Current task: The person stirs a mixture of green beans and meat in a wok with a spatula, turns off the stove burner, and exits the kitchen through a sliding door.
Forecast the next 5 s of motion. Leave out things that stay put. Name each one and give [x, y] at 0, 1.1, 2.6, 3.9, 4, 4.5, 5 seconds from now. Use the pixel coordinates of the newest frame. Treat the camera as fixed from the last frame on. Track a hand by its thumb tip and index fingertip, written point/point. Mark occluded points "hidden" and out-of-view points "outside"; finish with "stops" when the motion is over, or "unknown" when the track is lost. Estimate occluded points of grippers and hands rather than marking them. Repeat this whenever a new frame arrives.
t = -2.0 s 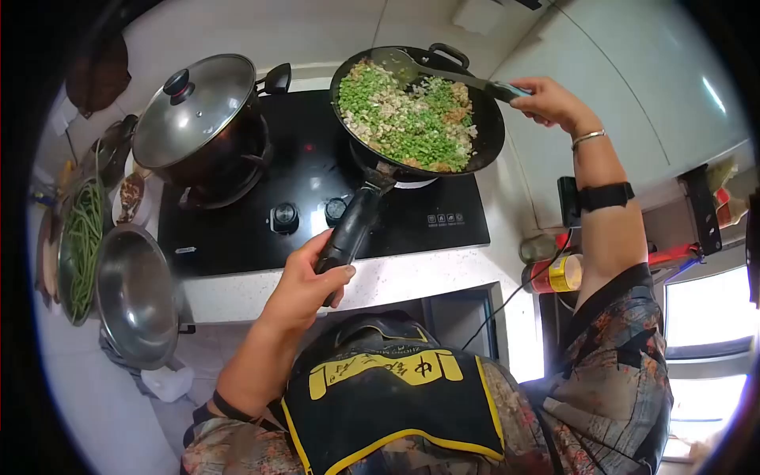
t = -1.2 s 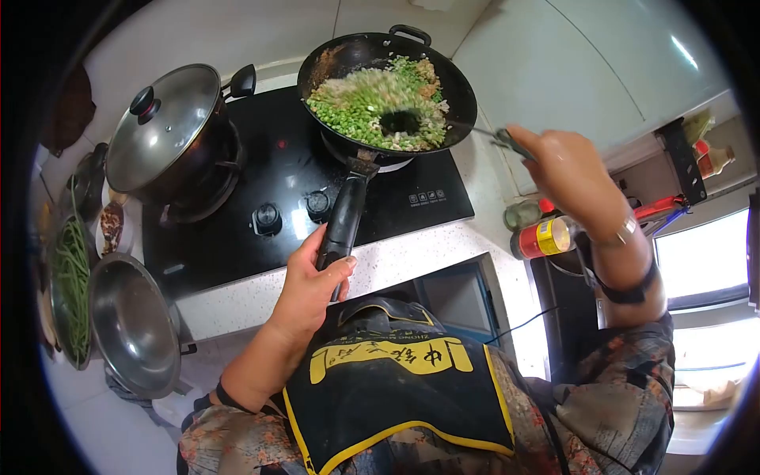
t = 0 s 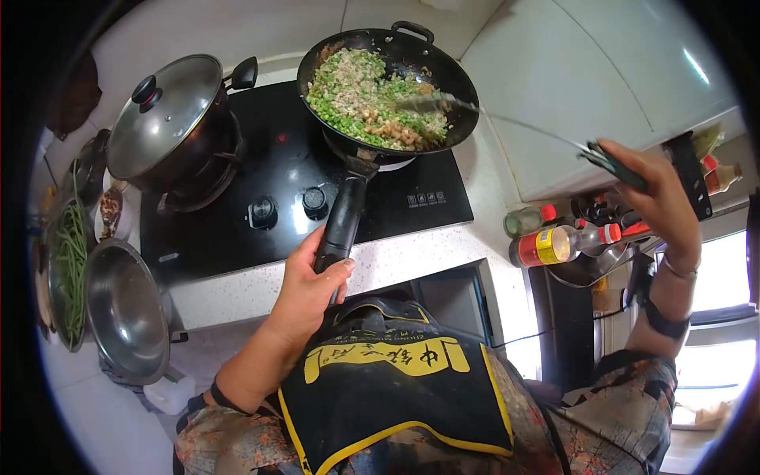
black wok with long handle: [388, 95] [381, 95] [398, 94] [373, 88] stops
metal spatula with teal handle: [517, 123] [437, 95] [466, 105] [415, 86] [430, 100] [445, 132] [416, 82]
left hand: [354, 266]/[346, 227] [367, 268]/[354, 226] [353, 268]/[345, 225] [331, 266]/[326, 218] [334, 267]/[329, 223] [348, 269]/[341, 222] [350, 272]/[340, 222]
right hand: [623, 188]/[602, 147] [509, 142]/[498, 107] [497, 126]/[489, 124] [505, 122]/[468, 91] [539, 143]/[499, 113] [520, 178]/[496, 147] [462, 137]/[459, 109]

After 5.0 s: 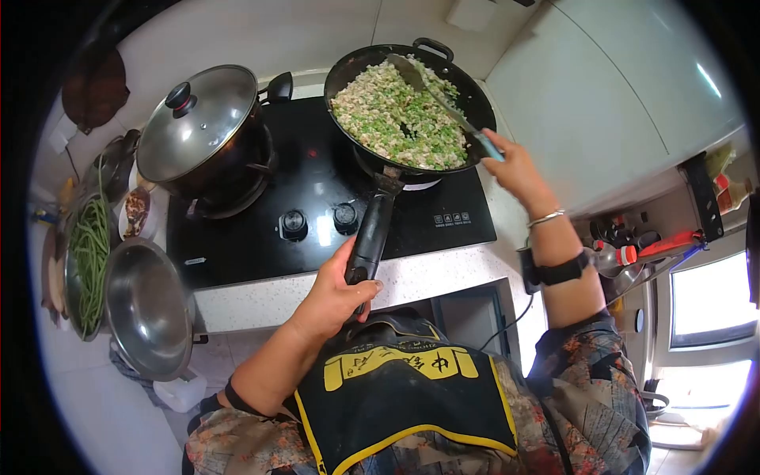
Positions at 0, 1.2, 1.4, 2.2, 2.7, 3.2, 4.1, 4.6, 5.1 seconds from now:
black wok with long handle: [410, 112] [418, 118] [420, 120] [417, 125] [425, 122] [423, 118] stops
metal spatula with teal handle: [446, 106] [493, 177] [455, 142] [527, 142] [486, 131] [502, 143] [500, 108] [471, 107] [520, 165]
left hand: [381, 287]/[373, 239] [397, 286]/[391, 248] [396, 288]/[389, 248] [389, 283]/[382, 243] [397, 284]/[387, 243] [390, 284]/[380, 243] [388, 283]/[379, 241] [391, 282]/[381, 242] [398, 283]/[390, 245]
right hand: [489, 161]/[486, 133] [570, 223]/[548, 187] [519, 189]/[502, 157] [617, 199]/[596, 162] [550, 176]/[533, 142] [548, 183]/[541, 166] [567, 154]/[553, 127] [556, 138]/[522, 107] [602, 190]/[574, 165]

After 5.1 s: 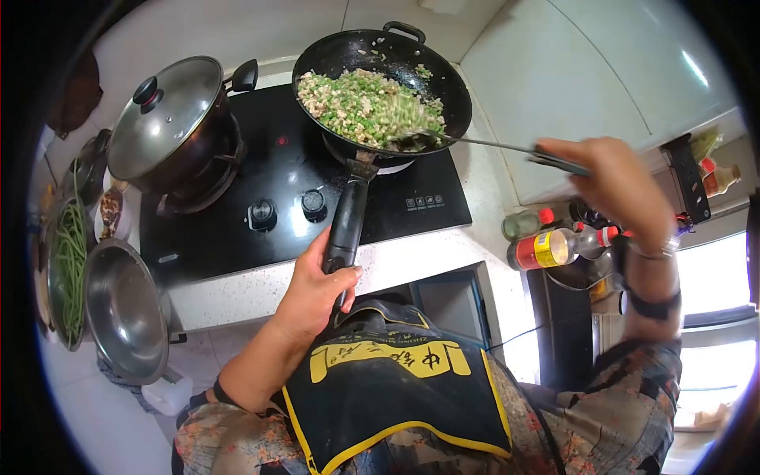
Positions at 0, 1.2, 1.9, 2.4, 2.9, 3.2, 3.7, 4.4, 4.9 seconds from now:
metal spatula with teal handle: [489, 144] [467, 78] [498, 102] [470, 106] [475, 105] [486, 97] [459, 97] [450, 86] [448, 135]
left hand: [361, 271]/[353, 231] [336, 263]/[336, 238] [354, 264]/[351, 237] [358, 263]/[349, 224] [361, 263]/[355, 229] [369, 267]/[363, 232] [360, 262]/[354, 228] [361, 259]/[358, 231] [375, 263]/[369, 231]
right hand: [580, 170]/[549, 143] [526, 121]/[515, 94] [602, 150]/[578, 113] [550, 147]/[526, 116] [548, 143]/[533, 114] [534, 129]/[525, 116] [534, 145]/[518, 112] [545, 116]/[509, 87] [526, 178]/[502, 146]

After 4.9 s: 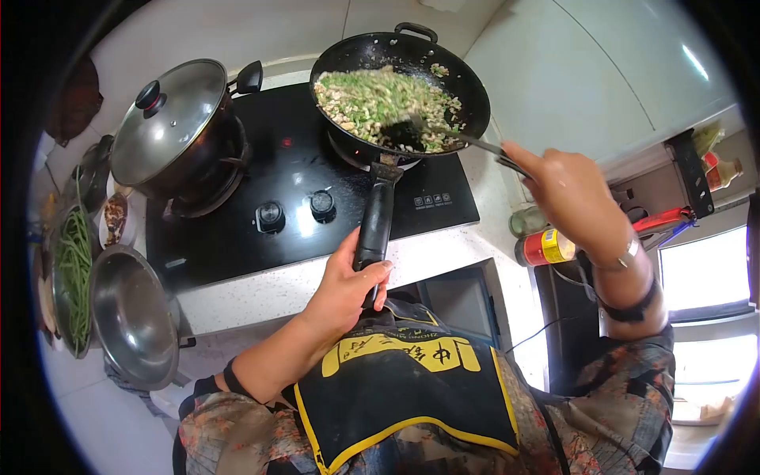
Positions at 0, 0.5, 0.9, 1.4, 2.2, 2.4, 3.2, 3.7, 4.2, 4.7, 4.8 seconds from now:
metal spatula with teal handle: [461, 138] [451, 71] [484, 76] [451, 84] [476, 114] [500, 96] [456, 97] [470, 101] [467, 121] [475, 99] [459, 100]
left hand: [391, 265]/[384, 233] [363, 259]/[359, 224] [359, 261]/[356, 223] [370, 258]/[361, 224] [360, 254]/[354, 220] [344, 261]/[340, 219] [348, 260]/[342, 218] [351, 261]/[343, 219] [358, 260]/[351, 222] [352, 260]/[346, 220] [348, 262]/[342, 222]
right hand: [537, 180]/[513, 149] [521, 112]/[503, 83] [566, 122]/[544, 91] [521, 118]/[494, 87] [548, 161]/[534, 128] [563, 144]/[553, 120] [505, 127]/[494, 115] [561, 146]/[536, 114] [536, 165]/[522, 136] [519, 129]/[509, 121] [497, 128]/[487, 117]

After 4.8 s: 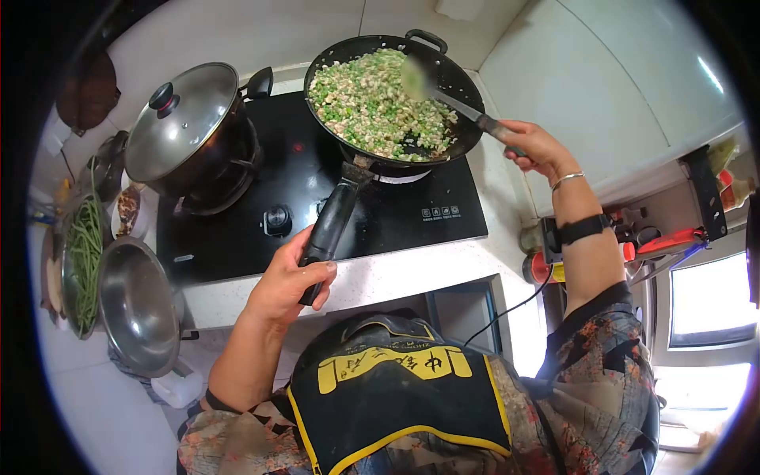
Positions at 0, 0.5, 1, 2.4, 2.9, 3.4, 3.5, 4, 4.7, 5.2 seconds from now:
metal spatula with teal handle: [463, 109] [450, 78] [420, 72] [415, 94] [443, 70] [528, 131] [516, 163] [495, 103] [505, 104] [466, 95]
left hand: [335, 269]/[336, 229] [324, 266]/[326, 224] [327, 266]/[329, 229] [351, 272]/[350, 238] [347, 272]/[347, 236] [351, 271]/[350, 237] [353, 272]/[351, 241] [351, 271]/[351, 238] [326, 272]/[327, 228] [340, 276]/[335, 232]
right hand: [501, 139]/[492, 128] [506, 112]/[493, 91] [492, 97]/[468, 69] [517, 147]/[485, 115] [513, 104]/[498, 79] [630, 194]/[608, 148] [621, 203]/[597, 165] [562, 152]/[551, 123] [565, 143]/[555, 132] [516, 122]/[504, 113]

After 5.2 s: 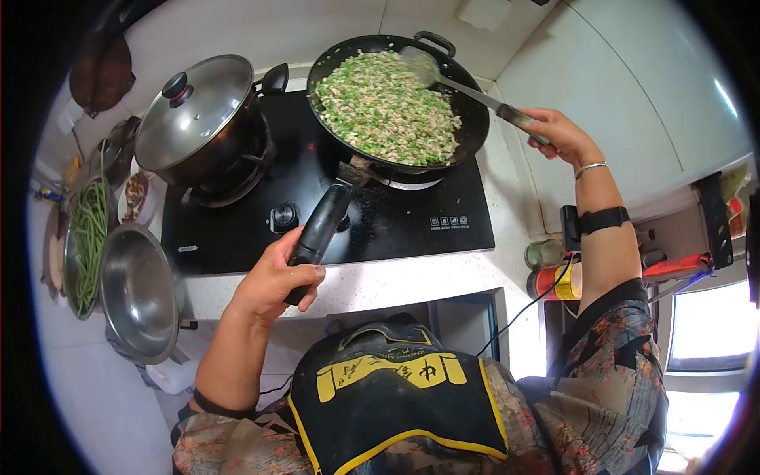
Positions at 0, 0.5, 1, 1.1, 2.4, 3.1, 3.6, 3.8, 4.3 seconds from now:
black wok with long handle: [398, 104] [401, 107] [388, 104] [383, 103] [381, 97] [381, 91] [369, 96] stops
metal spatula with teal handle: [473, 94] [455, 72] [462, 109] [498, 109] [515, 99] [472, 92] [412, 68] [453, 90] [461, 149]
left hand: [323, 274]/[325, 229] [323, 281]/[326, 228] [326, 281]/[329, 232] [328, 284]/[334, 236] [328, 281]/[330, 230] [307, 269]/[313, 223] [312, 271]/[318, 223] [314, 271]/[324, 229] [347, 274]/[349, 240]
right hand: [524, 123]/[512, 115] [514, 99]/[502, 89] [572, 147]/[531, 114] [617, 163]/[582, 120] [571, 146]/[564, 125] [559, 150]/[549, 119] [502, 95]/[483, 72] [566, 124]/[531, 85] [564, 199]/[527, 160]

